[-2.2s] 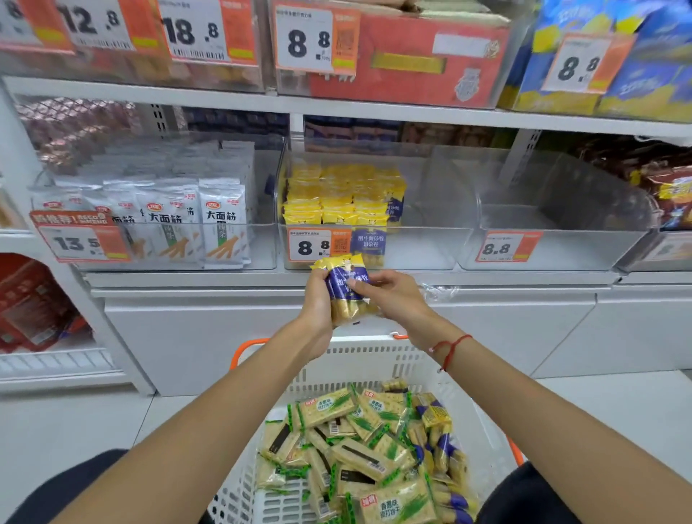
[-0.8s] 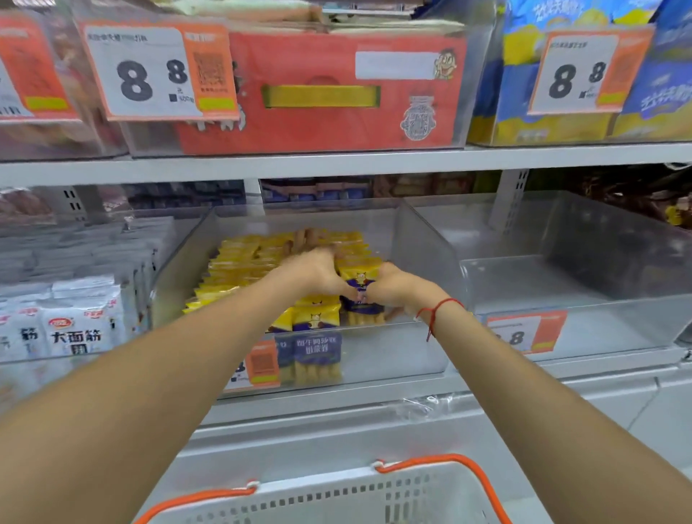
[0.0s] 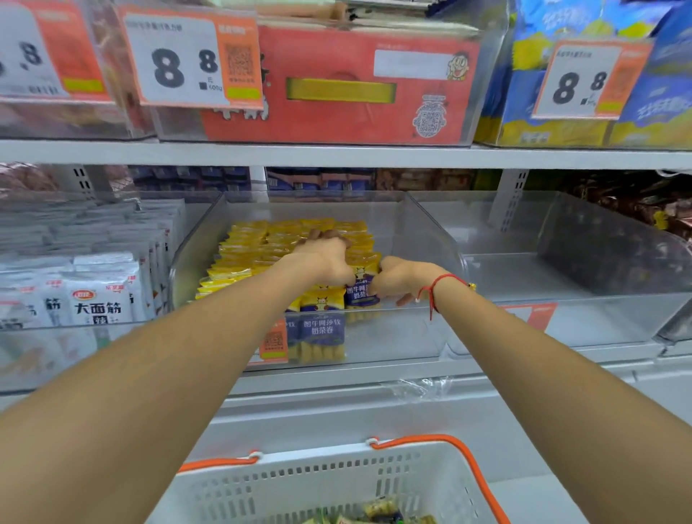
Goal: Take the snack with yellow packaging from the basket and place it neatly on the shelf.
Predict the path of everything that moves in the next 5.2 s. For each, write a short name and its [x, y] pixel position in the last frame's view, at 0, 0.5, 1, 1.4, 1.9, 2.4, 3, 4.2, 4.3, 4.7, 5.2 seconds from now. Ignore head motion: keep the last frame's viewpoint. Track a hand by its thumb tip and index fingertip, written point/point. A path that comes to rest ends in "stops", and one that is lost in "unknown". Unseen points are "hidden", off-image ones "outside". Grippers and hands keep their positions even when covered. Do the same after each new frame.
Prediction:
left hand: [352, 277]/[349, 239] [349, 325]/[360, 298] outside outside outside outside outside outside outside outside outside
right hand: [371, 288]/[367, 289] [407, 344]/[395, 340] outside outside outside outside [421, 501]/[413, 477] outside outside outside outside

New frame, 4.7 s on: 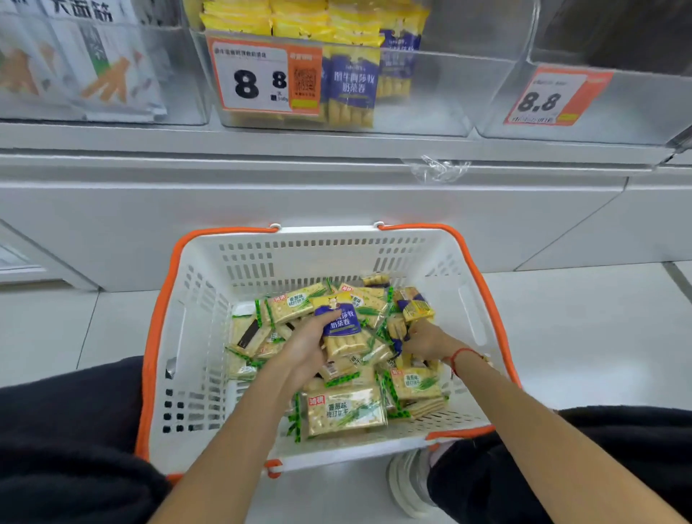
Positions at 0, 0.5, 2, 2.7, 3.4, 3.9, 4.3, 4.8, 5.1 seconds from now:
yellow and purple snack packs: [341, 326] [328, 311] [365, 70] [425, 9] [401, 68] [402, 77] stops
yellow and purple snack pack: [401, 344] [415, 335] hidden hidden hidden hidden hidden hidden hidden
left hand: [343, 316]/[348, 317] [326, 300]/[329, 299] [352, 60]/[391, 52] outside [403, 58]/[402, 12] [391, 46]/[403, 4] [407, 115]/[417, 100] [375, 300]/[384, 297] [387, 311]/[400, 295]
right hand: [413, 347]/[416, 342] [420, 339]/[426, 336] outside [433, 11]/outside [412, 74]/[423, 81] [421, 49]/[433, 37] [458, 142]/[465, 132] [446, 315]/[436, 309] [431, 339]/[427, 335]

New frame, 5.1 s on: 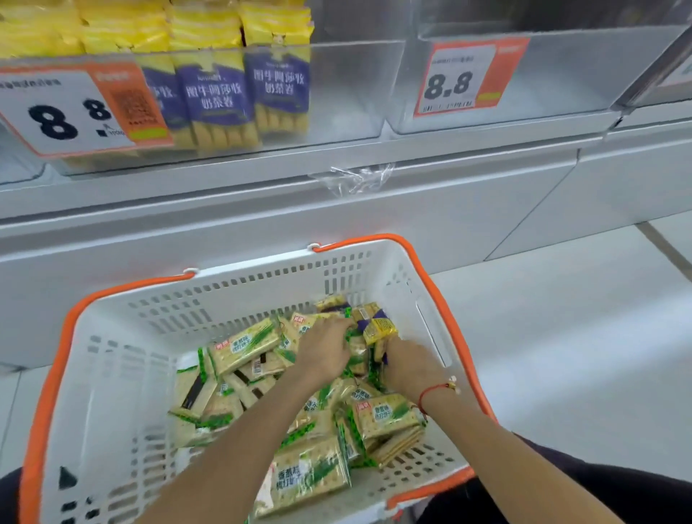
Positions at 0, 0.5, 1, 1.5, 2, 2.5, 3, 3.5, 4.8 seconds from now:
yellow and purple snack pack: [374, 325] [377, 327] [322, 312] [284, 337] [289, 328] [264, 343] [274, 358] [244, 314] [121, 67]
yellow and purple snack pack: [331, 304] [331, 304] [331, 304] [331, 304] [331, 304] [331, 304] [324, 305] [306, 287] [126, 63]
left hand: [341, 341]/[355, 318] [370, 328]/[379, 310] [308, 300]/[322, 309] [265, 327]/[281, 326] [261, 324]/[293, 321] [254, 336]/[265, 332] [266, 355]/[269, 354] [222, 305]/[239, 309] [97, 24]/[115, 17]
right hand: [395, 364]/[391, 359] [390, 367]/[400, 340] [379, 366]/[372, 360] [299, 324]/[301, 299] [285, 338]/[297, 315] [349, 339]/[347, 325] [315, 305]/[334, 301] [311, 260]/[321, 273] [88, 49]/[166, 27]

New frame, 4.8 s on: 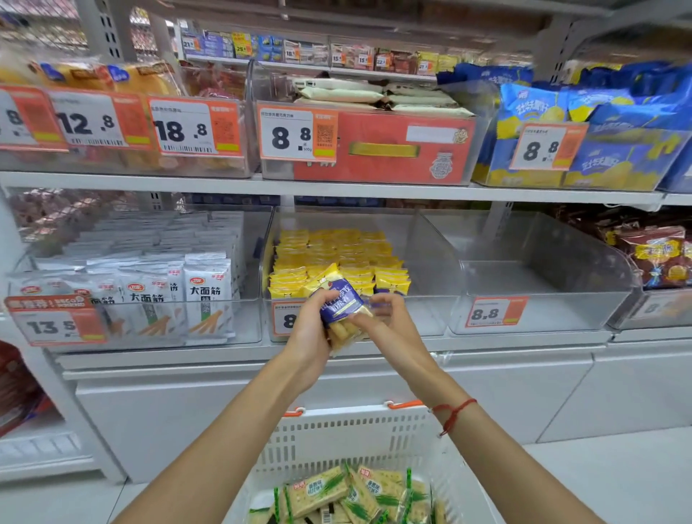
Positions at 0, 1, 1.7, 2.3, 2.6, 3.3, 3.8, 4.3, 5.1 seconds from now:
yellow and purple snack pack: [341, 308] [384, 258] [369, 246] [366, 280] [362, 290] [364, 297] [361, 296] [360, 293] [331, 289]
yellow and purple snack pack: [348, 310] [395, 256] [392, 254] [409, 262] [402, 270] [396, 296] [393, 299] [392, 307] [364, 294]
left hand: [342, 297]/[351, 296] [385, 256]/[385, 249] [376, 266]/[377, 242] [365, 279]/[360, 251] [360, 287]/[359, 260] [376, 282]/[368, 267] [365, 284]/[367, 259] [372, 279]/[365, 268] [329, 269]/[335, 255]
right hand: [346, 311]/[365, 298] [391, 267]/[398, 226] [395, 260]/[393, 248] [408, 264]/[419, 254] [405, 278]/[405, 238] [402, 281]/[402, 279] [405, 285]/[397, 296] [382, 270]/[366, 259] [366, 279]/[357, 266]

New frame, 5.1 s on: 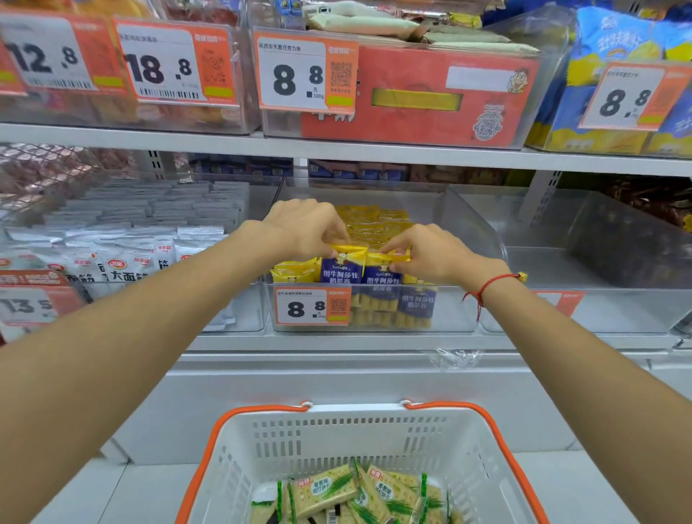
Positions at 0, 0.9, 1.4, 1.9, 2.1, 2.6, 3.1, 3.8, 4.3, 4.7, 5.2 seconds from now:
yellow and purple snack pack: [383, 281] [380, 294] [378, 299] stops
yellow and purple snack pack: hidden hidden outside outside outside outside [428, 466] [319, 272] [307, 218] [280, 219] [268, 211]
yellow and purple snack pack: hidden hidden outside outside outside outside [463, 512] [390, 286] [394, 257] [385, 264] [349, 241]
left hand: [342, 250]/[350, 234] [342, 272]/[331, 283] [376, 330]/[386, 326] outside outside outside/[454, 499] [417, 474]/[421, 427] [312, 272]/[312, 237] [296, 237]/[307, 226] [253, 205]/[293, 239] [240, 193]/[281, 229]
right hand: [386, 263]/[375, 247] [398, 265]/[381, 265] [449, 367]/[437, 367] outside outside outside outside/[459, 490] [405, 292]/[399, 277] [401, 262]/[381, 282] [380, 270]/[369, 268] [351, 254]/[365, 243]

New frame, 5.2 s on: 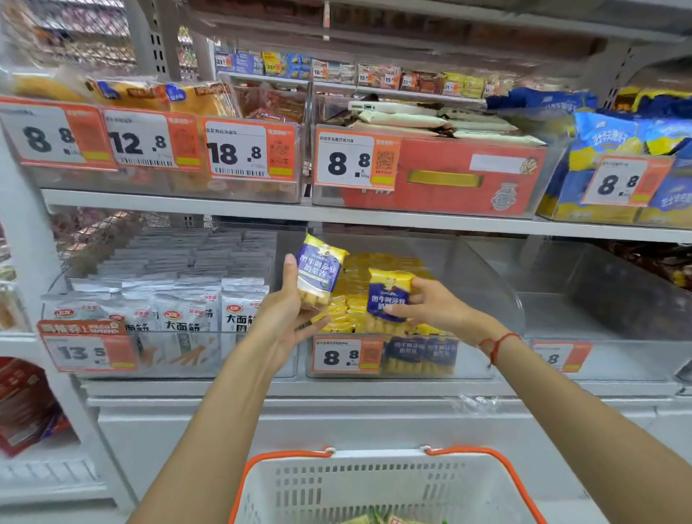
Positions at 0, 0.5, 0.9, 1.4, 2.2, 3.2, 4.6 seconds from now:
yellow and purple snack pack: [319, 272] [320, 272] [319, 270] [328, 277] [337, 318] [333, 323] [328, 317]
yellow and purple snack pack: [388, 299] [369, 314] [368, 322] [367, 323] [377, 319] [371, 324] [362, 320]
left hand: [293, 255]/[324, 285] [330, 278]/[326, 276] [322, 270]/[327, 269] [331, 286]/[317, 269] [336, 315]/[352, 289] [346, 320]/[352, 306] [336, 346]/[344, 317]
right hand: [385, 307]/[397, 297] [364, 322]/[366, 306] [368, 317]/[367, 303] [369, 320]/[368, 303] [376, 313]/[375, 301] [371, 320]/[364, 313] [375, 333]/[364, 317]

